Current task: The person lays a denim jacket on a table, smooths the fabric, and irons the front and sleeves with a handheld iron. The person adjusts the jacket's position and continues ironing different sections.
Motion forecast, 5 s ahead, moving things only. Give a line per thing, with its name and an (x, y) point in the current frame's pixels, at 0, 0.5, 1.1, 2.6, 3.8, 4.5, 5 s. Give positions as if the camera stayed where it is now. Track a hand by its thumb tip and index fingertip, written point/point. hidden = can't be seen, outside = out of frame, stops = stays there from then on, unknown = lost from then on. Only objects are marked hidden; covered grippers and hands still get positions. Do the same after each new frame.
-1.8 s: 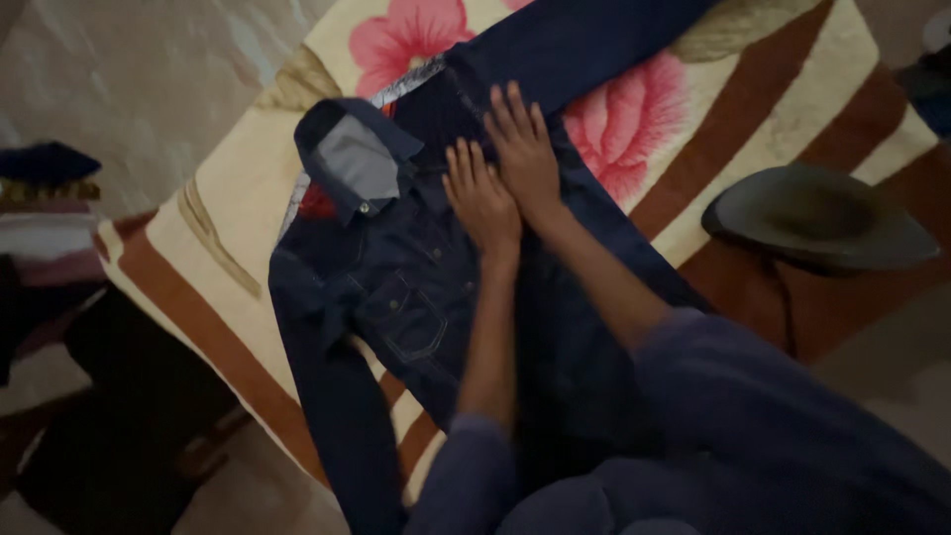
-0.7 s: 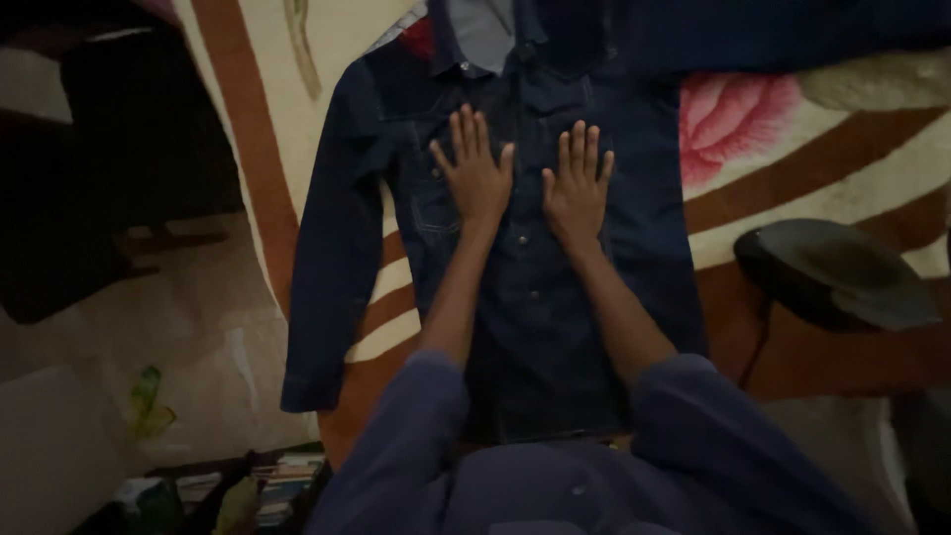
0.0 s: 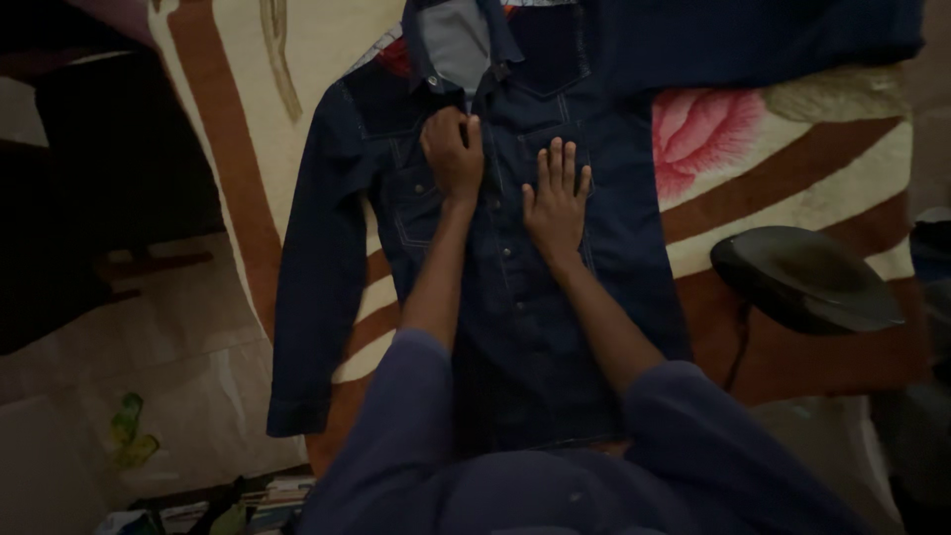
dark blue denim jacket: (513, 230) (513, 230) (513, 230) (513, 230) (513, 230) (513, 230) (483, 226)
left hand: (471, 116)/(464, 122) (482, 168)/(478, 162) (489, 176)/(486, 157) (490, 170)/(490, 158) (493, 387)/(473, 358) (524, 461)/(531, 451) (553, 456)/(549, 442)
right hand: (526, 185)/(546, 148) (526, 185)/(546, 150) (526, 184)/(546, 150) (507, 188)/(497, 163) (635, 341)/(660, 317) (640, 440)/(658, 419) (672, 389)/(678, 381)

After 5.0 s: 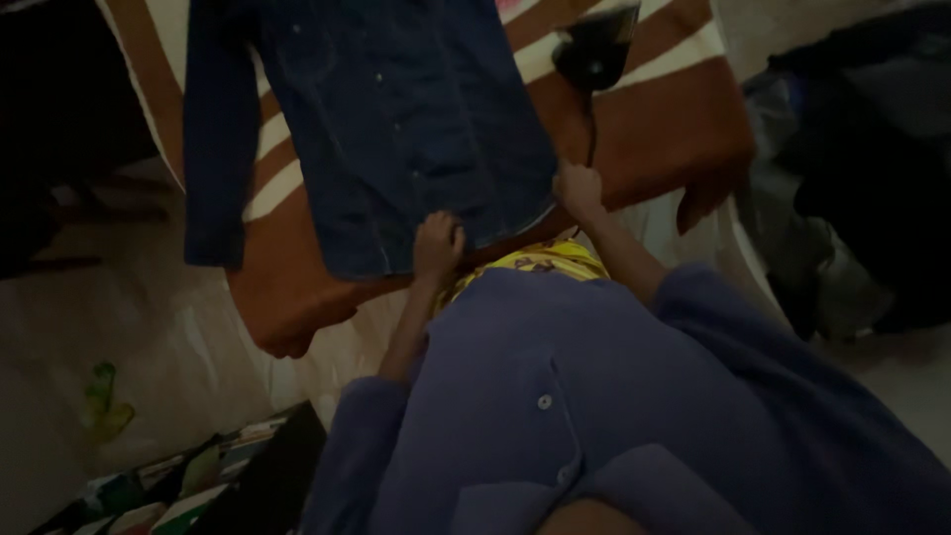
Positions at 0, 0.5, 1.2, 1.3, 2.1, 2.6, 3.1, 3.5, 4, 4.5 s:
black clothes iron: (596, 48) (570, 51) (496, 146) (504, 99) (502, 58) (499, 59) (506, 36) outside outside outside
dark blue denim jacket: (389, 89) (377, 90) (377, 90) (377, 90) (402, 30) (402, 22) outside stops
left hand: (460, 230)/(456, 220) (507, 234)/(504, 218) (442, 170)/(441, 169) (448, 159)/(445, 160) outside outside outside outside outside outside
right hand: (560, 170)/(565, 164) (563, 66)/(572, 50) (476, 145)/(501, 143) (482, 91)/(505, 94) (481, 45)/(503, 53) (479, 40)/(503, 45) (486, 21)/(504, 10) outside outside outside

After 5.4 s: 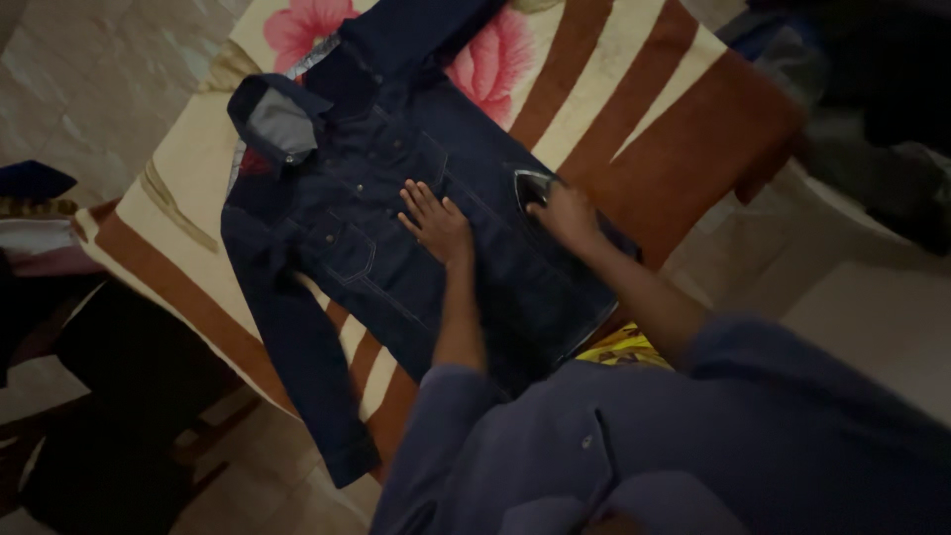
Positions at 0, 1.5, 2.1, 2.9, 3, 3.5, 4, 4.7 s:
black clothes iron: (547, 205) (535, 234) (538, 223) (537, 207) (531, 208) (519, 187) (507, 169) (510, 162)
left hand: (444, 199)/(417, 183) (482, 173)/(487, 157) (480, 164)/(491, 149) (488, 133)/(493, 131) (487, 132)/(494, 129) (471, 105)/(462, 106) (439, 74)/(439, 75) (453, 171)/(452, 160)
right hand: (523, 205)/(540, 187) (519, 247)/(530, 224) (513, 232)/(535, 216) (510, 207)/(533, 193) (507, 215)/(524, 194) (495, 190)/(517, 177) (482, 174)/(500, 157) (486, 168)/(494, 150)

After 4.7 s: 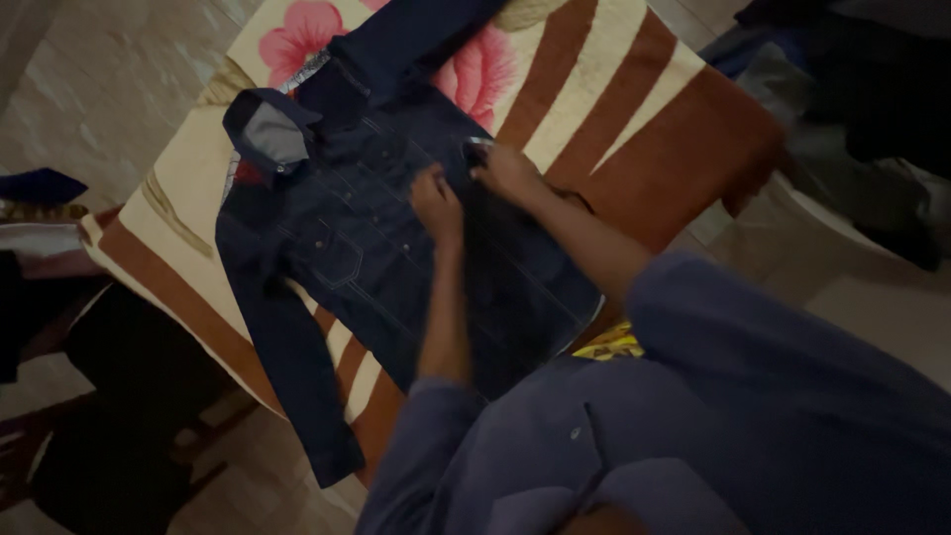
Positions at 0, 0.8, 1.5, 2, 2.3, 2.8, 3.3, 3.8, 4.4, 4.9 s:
black clothes iron: (496, 169) (546, 259) (572, 318) (603, 383) (556, 346) (566, 381) (543, 371) (525, 333) (475, 281) (421, 238)
dark blue denim jacket: (409, 238) (409, 238) (409, 238) (409, 238) (409, 238) (409, 238) (452, 263) (431, 241) stops
left hand: (440, 177)/(439, 166) (543, 345)/(532, 328) (582, 412)/(575, 403) (579, 431)/(573, 423) (581, 427)/(578, 423) (550, 427)/(534, 425) (522, 409)/(516, 398) (560, 433)/(548, 422) (457, 325)/(438, 313) (433, 281)/(406, 273)
right hand: (473, 175)/(481, 157) (528, 266)/(545, 246) (552, 327)/(569, 306) (597, 405)/(598, 371) (536, 362)/(554, 337) (549, 400)/(560, 370) (523, 379)/(543, 362) (502, 336)/(528, 321) (453, 285)/(472, 266) (399, 246)/(420, 226)

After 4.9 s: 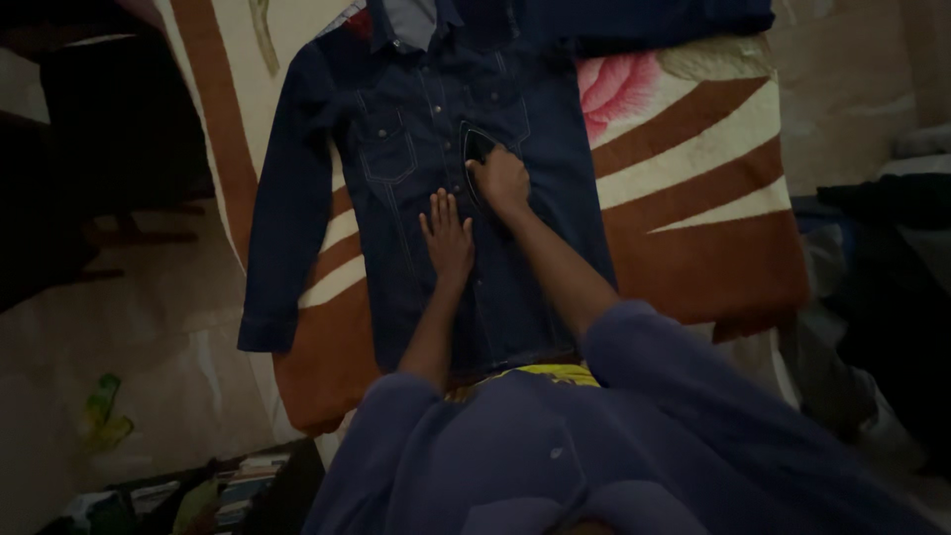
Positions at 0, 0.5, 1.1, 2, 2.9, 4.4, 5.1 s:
black clothes iron: (490, 171) (488, 132) (486, 111) outside outside (527, 12) (551, 93)
left hand: (468, 217)/(449, 194) (462, 190)/(444, 167) (463, 182)/(447, 160) outside/(442, 2) outside/(437, 8) outside/(436, 7) (443, 7)/(434, 4)
right hand: (469, 165)/(495, 160) (468, 126)/(493, 123) (464, 104)/(489, 104) outside outside (508, 0)/outside (532, 76)/(558, 83)

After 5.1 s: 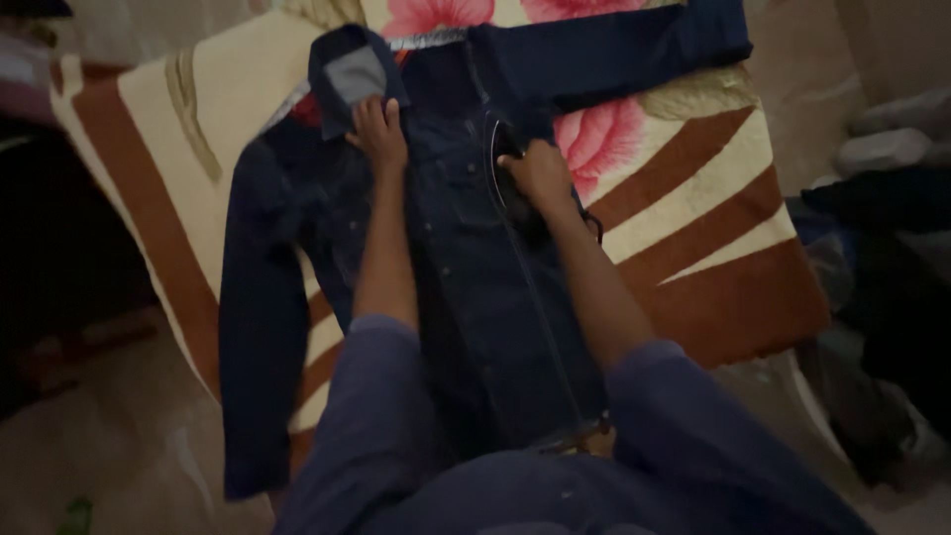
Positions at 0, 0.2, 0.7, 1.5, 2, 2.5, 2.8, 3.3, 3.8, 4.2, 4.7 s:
black clothes iron: (525, 175) (525, 209) (457, 285) (402, 253) (419, 318) (345, 214) (344, 179) (320, 165) (307, 131) (310, 174) (326, 189)
dark blue denim jacket: (446, 250) (446, 250) (446, 250) (464, 254) (479, 257) (457, 260) (471, 257) (484, 260) stops
left hand: (393, 103)/(382, 99) (378, 172)/(361, 155) (366, 276)/(337, 262) (314, 230)/(312, 240) (303, 230)/(307, 240) (264, 201)/(237, 193) (261, 154)/(242, 154) (263, 164)/(249, 169) (261, 167)/(248, 156) (254, 161)/(247, 148) (263, 160)/(255, 147)
right hand: (502, 164)/(530, 162) (501, 195)/(529, 189) (438, 278)/(464, 276) (381, 244)/(418, 230) (401, 318)/(426, 294) (326, 214)/(355, 187) (312, 166)/(348, 146) (294, 165)/(316, 136) (279, 129)/(305, 105) (282, 183)/(306, 165) (309, 194)/(334, 172)

